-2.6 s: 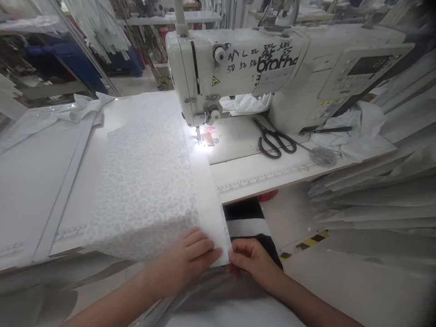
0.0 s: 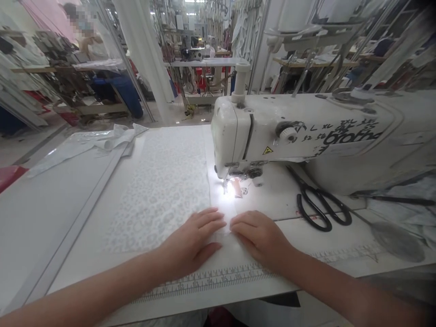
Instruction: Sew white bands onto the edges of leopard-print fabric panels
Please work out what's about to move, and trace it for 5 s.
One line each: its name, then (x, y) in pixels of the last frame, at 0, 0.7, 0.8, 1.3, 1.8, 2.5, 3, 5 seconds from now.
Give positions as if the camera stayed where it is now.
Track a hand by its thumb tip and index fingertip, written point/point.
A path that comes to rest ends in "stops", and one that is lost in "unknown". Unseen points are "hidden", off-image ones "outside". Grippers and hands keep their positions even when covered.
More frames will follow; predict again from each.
leopard-print fabric panel with white band: (167, 193) (167, 172) (168, 172) (167, 171) (161, 195) (148, 240) (145, 243) (157, 238)
left hand: (217, 245)/(229, 227) (218, 211)/(225, 194) stops
right hand: (238, 229)/(231, 235) (234, 204)/(225, 196) (234, 204)/(226, 196) (235, 205)/(226, 195) (251, 208)/(242, 195) (243, 214)/(235, 205) (241, 219)/(231, 207) (319, 208)/(322, 205)

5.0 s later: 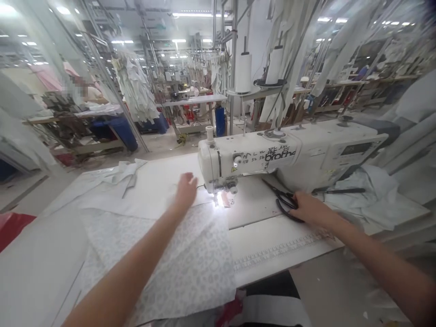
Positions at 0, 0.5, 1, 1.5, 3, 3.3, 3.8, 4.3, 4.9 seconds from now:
leopard-print fabric panel with white band: (163, 254) (129, 270) (121, 293) (123, 287) (147, 282) (141, 276) (140, 272) (136, 298) (171, 318)
black scissors: (285, 199) (281, 311) (254, 325) outside (275, 242) (270, 205) (276, 201) stops
right hand: (290, 206)/(292, 204) outside/(276, 326) outside outside (278, 258)/(283, 249) (267, 227)/(266, 218) outside/(202, 308) (234, 304)/(236, 303) outside

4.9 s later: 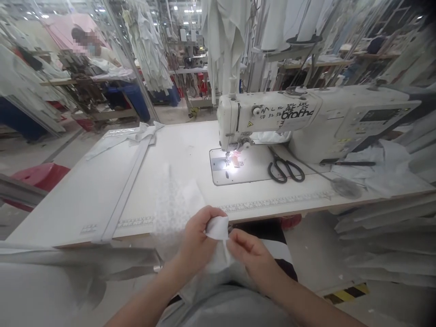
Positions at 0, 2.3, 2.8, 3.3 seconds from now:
leopard-print fabric panel with small patch: hidden (194, 219) (199, 195) (202, 194)
white fabric band: (275, 249) (275, 249) (252, 230) (259, 230)
left hand: (221, 228)/(224, 222) (209, 188)/(213, 179) (218, 182)/(221, 170) unknown
right hand: (234, 234)/(235, 248) (224, 275)/(226, 278) (251, 237)/(246, 232) (252, 261)/(249, 264)

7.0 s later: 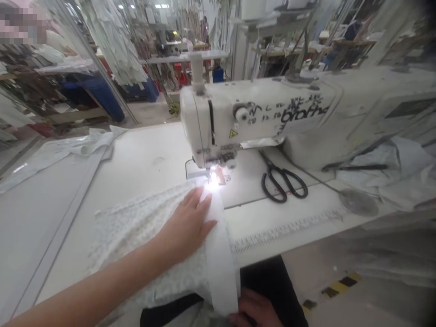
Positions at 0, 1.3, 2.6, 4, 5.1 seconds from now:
leopard-print fabric panel with small patch: (160, 245) (169, 264) (152, 261) (152, 216) (161, 226)
white fabric band: (221, 250) (231, 265) (215, 261) (211, 219) (218, 238)
left hand: (214, 223)/(214, 199) (206, 258)/(217, 231) (210, 240)/(214, 215) (204, 218)/(211, 192) outside
right hand: (230, 317)/(227, 321) outside outside (227, 226)/(214, 222) outside

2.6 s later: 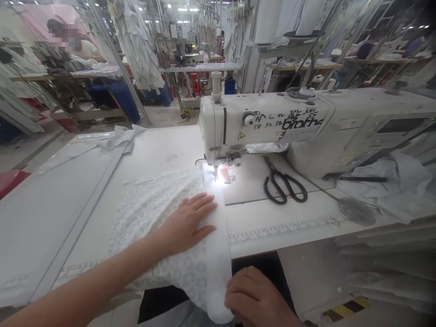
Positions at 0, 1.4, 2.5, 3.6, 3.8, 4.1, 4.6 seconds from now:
leopard-print fabric panel with small patch: (163, 236) (167, 200) (174, 208) (176, 203) (174, 207) (171, 208) (163, 211)
white fabric band: (217, 243) (216, 208) (221, 225) (223, 221) (221, 227) stops
left hand: (213, 227)/(218, 207) (210, 207)/(217, 186) (226, 306)/(239, 304) (218, 286)/(226, 271) (167, 208)/(166, 191) (191, 204)/(193, 187) (213, 226)/(216, 215)
right hand: (232, 298)/(228, 312) (230, 214)/(219, 210) (234, 308)/(244, 325) (244, 299)/(234, 304) (238, 300)/(230, 305) (233, 308)/(227, 314) (239, 292)/(227, 303)

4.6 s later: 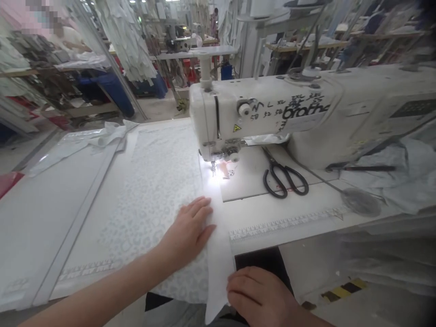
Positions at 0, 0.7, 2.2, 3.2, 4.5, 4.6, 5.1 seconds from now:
leopard-print fabric panel with small patch: (157, 213) (162, 194) (167, 169) (165, 164) (106, 190) (99, 195) (97, 187)
white fabric band: (218, 227) (211, 194) (210, 171) (204, 160) (122, 213) (115, 222) (106, 214)
left hand: (211, 225)/(214, 213) (208, 211)/(211, 198) (205, 191)/(217, 185) (205, 180)/(214, 173) (162, 202)/(165, 194) (159, 209)/(165, 207) (199, 178)/(201, 168)
right hand: (238, 292)/(227, 303) (223, 222)/(218, 230) (225, 183)/(217, 182) (221, 186)/(216, 181) (151, 221)/(156, 189) (130, 251)/(141, 205) (208, 217)/(201, 196)

